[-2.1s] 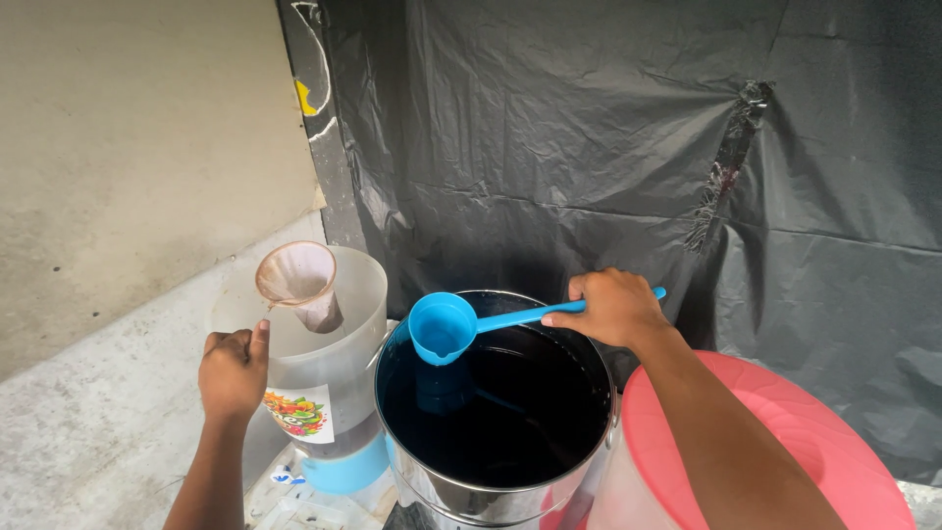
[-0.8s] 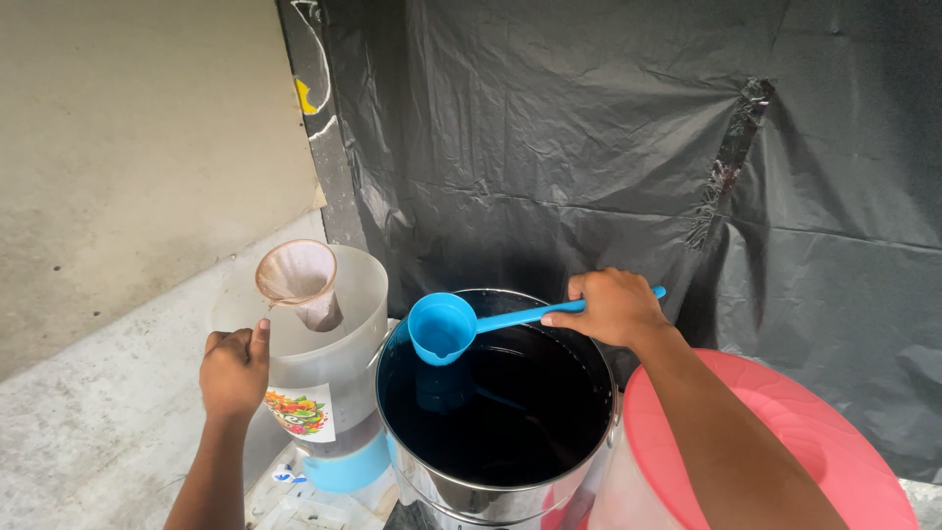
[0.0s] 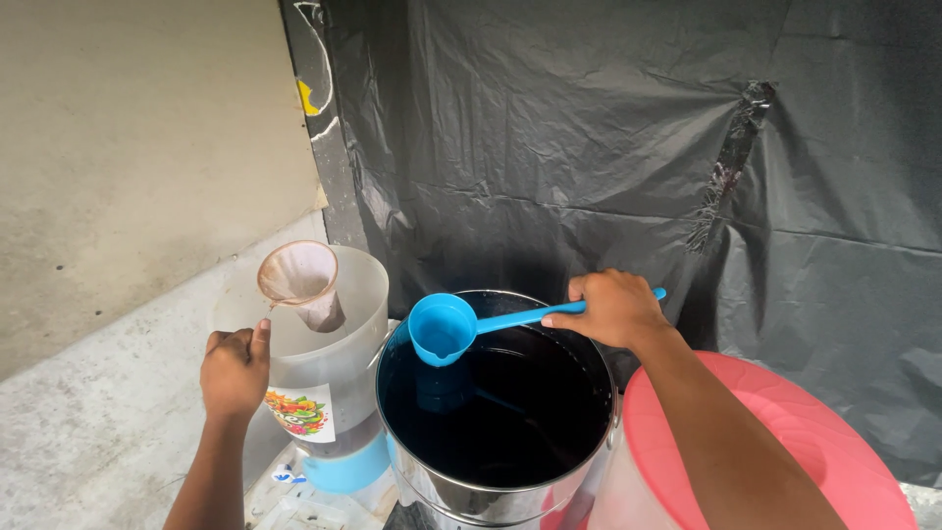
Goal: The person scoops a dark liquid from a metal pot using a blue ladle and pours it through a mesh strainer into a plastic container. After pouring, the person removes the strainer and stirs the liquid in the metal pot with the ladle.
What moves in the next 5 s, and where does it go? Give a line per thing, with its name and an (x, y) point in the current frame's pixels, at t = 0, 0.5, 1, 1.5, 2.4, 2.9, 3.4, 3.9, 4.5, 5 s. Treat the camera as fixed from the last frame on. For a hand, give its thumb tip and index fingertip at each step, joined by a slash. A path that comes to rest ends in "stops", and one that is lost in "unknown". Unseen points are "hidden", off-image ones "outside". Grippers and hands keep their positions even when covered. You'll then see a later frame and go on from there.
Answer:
blue plastic ladle: (478, 325) (479, 326) (477, 324) (477, 324) (478, 313) (486, 304) (482, 293) (479, 278) (377, 274) (348, 301)
cloth mesh strainer with wire handle: (302, 283) (302, 283) (302, 282) (300, 281) (298, 278) (297, 278) (302, 285) (285, 261) (287, 240) (279, 236)
left hand: (266, 326)/(264, 359) (266, 326)/(265, 359) (266, 326)/(264, 357) (263, 323)/(265, 358) (255, 323)/(264, 357) (254, 323)/(264, 356) (260, 314)/(268, 346) (246, 295)/(253, 321) (244, 275)/(251, 305) (235, 275)/(246, 299)
right hand: (543, 322)/(579, 314) (543, 322)/(580, 313) (541, 320)/(580, 312) (543, 321)/(579, 311) (550, 310)/(586, 305) (565, 306)/(603, 299) (571, 299)/(604, 282) (569, 282)/(591, 294) (454, 274)/(463, 298) (398, 294)/(417, 300)

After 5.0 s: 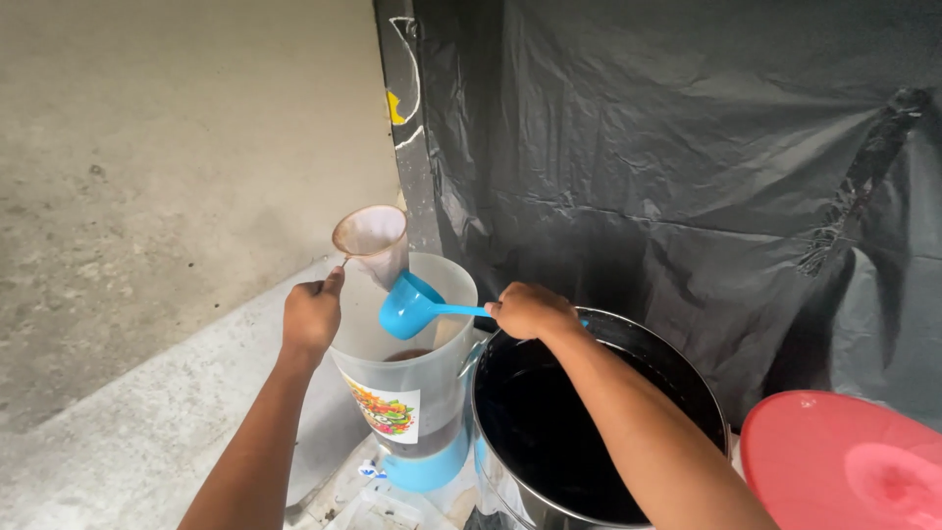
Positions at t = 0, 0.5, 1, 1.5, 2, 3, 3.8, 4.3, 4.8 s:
blue plastic ladle: (439, 308) (432, 298) (437, 288) (441, 273) (447, 273) (450, 267) (458, 267) (461, 263) (461, 255)
cloth mesh strainer with wire handle: (374, 241) (380, 240) (388, 248) (385, 250) (385, 256) (388, 265) (382, 273) stops
left hand: (336, 277)/(341, 299) (343, 270)/(346, 310) (350, 282)/(343, 317) (348, 287)/(337, 323) (344, 293)/(348, 331) (344, 302)/(344, 318) (341, 310)/(341, 330) (334, 308)/(339, 334) (330, 307)/(340, 342)
right hand: (488, 304)/(503, 310) (489, 304)/(494, 338) (493, 301)/(495, 334) (497, 293)/(499, 326) (507, 295)/(511, 327) (513, 290)/(521, 285) (523, 288)/(531, 275) (526, 284)/(532, 281) (531, 283)/(535, 288)

